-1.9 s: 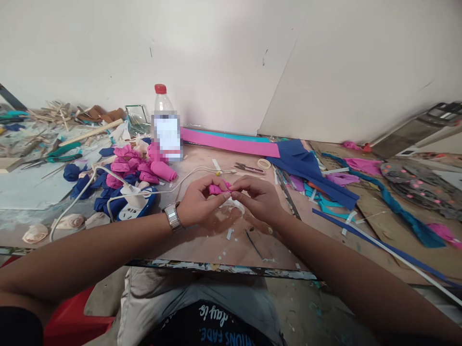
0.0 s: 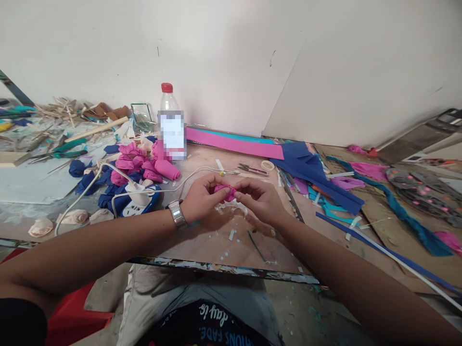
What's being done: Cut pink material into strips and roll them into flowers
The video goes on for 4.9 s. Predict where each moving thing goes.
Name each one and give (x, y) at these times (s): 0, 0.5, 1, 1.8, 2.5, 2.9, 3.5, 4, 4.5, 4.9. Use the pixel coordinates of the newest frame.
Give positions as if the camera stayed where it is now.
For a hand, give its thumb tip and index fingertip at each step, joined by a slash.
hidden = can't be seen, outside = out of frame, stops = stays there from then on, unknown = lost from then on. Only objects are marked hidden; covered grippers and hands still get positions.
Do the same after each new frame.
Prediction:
pink rolled fabric flower: (225, 193) (227, 183) (227, 186) (232, 182) (232, 184) (235, 184) (238, 189) (235, 195) (236, 199) (237, 199)
left hand: (236, 190)/(229, 189) (236, 192)/(228, 183) (233, 192)/(227, 178) (239, 191)/(229, 179) (234, 193)/(231, 175) (234, 193)/(232, 175) (235, 198)/(232, 180) (231, 191)/(231, 185) (230, 190)/(227, 198) (233, 194)/(230, 202)
right hand: (232, 193)/(230, 192) (230, 193)/(234, 193) (232, 197)/(236, 192) (235, 195)/(230, 195) (231, 195)/(234, 193) (230, 196)/(239, 170) (232, 194)/(231, 174) (227, 199)/(231, 195) stops

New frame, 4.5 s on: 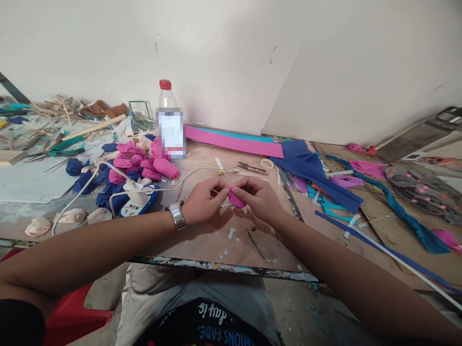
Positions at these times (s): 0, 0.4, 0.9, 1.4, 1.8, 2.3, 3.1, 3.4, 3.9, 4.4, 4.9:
pink rolled fabric flower: (236, 198) (237, 198) (236, 201) (233, 201) (239, 195) (241, 193) (237, 192) (240, 190) (241, 190) stops
left hand: (230, 189)/(226, 197) (232, 193)/(230, 201) (231, 192)/(228, 202) (228, 192)/(227, 199) (232, 189)/(232, 196) (237, 190)/(233, 188) (236, 186)/(229, 188) (236, 186)/(231, 187) (237, 187)/(232, 187) (234, 183)/(227, 186) (237, 190)/(233, 185)
right hand: (230, 189)/(232, 192) (230, 190)/(232, 193) (232, 192)/(232, 194) (234, 196)/(227, 197) (230, 198)/(230, 192) (234, 193)/(231, 192) (237, 188)/(237, 192) (234, 189)/(236, 190) stops

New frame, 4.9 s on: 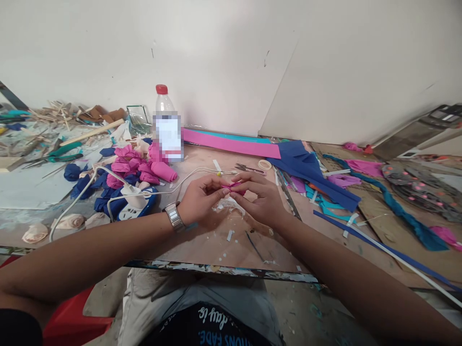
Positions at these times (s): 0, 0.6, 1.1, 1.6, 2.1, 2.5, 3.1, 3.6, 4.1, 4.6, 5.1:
right hand: (231, 193)/(231, 193) (231, 192)/(231, 192) (232, 192)/(230, 189) (230, 194)/(230, 191) (233, 189)/(231, 183) (231, 192)/(230, 188) (229, 195)/(232, 192) (230, 195)/(233, 191) (230, 195)/(231, 194) (232, 192)/(231, 190) (231, 191)/(234, 189)

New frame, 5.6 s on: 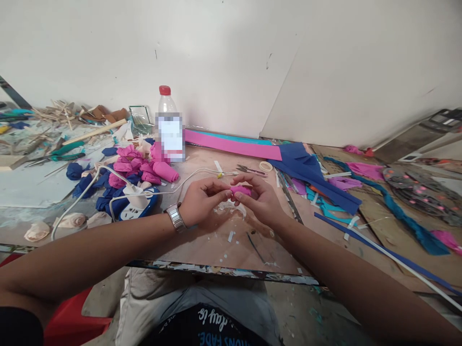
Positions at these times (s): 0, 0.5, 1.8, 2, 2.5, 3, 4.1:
pink rolled fabric flower: (241, 191) (241, 192) (156, 169) hidden hidden hidden hidden
long pink fabric sheet: (232, 146) (232, 146) (232, 146) (232, 146) (232, 146) (231, 147) (238, 168)
left hand: (237, 191)/(233, 192) (236, 191)/(234, 190) (240, 217)/(238, 217) (238, 223)/(238, 221) (241, 230)/(235, 228) (242, 228)/(231, 230) (214, 162)/(232, 177)
right hand: (233, 194)/(234, 184) (231, 198)/(234, 188) (158, 178)/(162, 175) (143, 185)/(150, 180) (141, 165)/(151, 162) (228, 144)/(231, 140) (262, 154)/(256, 162)

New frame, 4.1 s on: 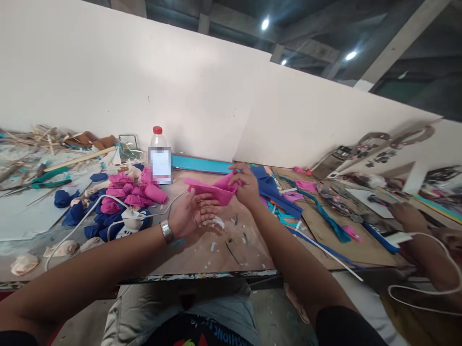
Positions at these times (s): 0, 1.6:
long pink fabric sheet: (217, 190) (216, 238)
left hand: (198, 186)/(212, 197) (219, 218)/(212, 219)
right hand: (233, 179)/(229, 185) (202, 204)/(204, 208)

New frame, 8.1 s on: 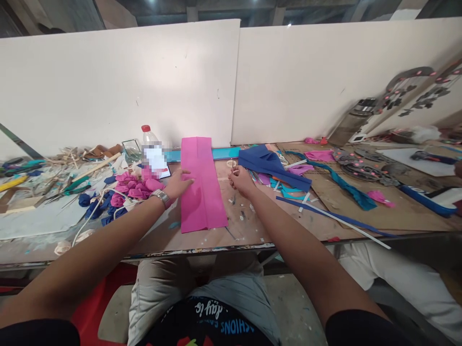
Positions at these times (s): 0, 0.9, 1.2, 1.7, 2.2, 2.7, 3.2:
pink-handled snips: (234, 175) (227, 210) (220, 249) (218, 247) (217, 242) (214, 238) (215, 239)
left hand: (197, 181)/(191, 174) (203, 203)/(201, 193) (201, 202)/(199, 192) (198, 200)/(198, 192) (199, 201)/(198, 194) (197, 204)/(197, 194) (197, 205)/(198, 195)
right hand: (227, 174)/(231, 172) (221, 201)/(220, 206) (215, 237)/(210, 240) (212, 236)/(210, 240) (211, 230)/(209, 234) stops

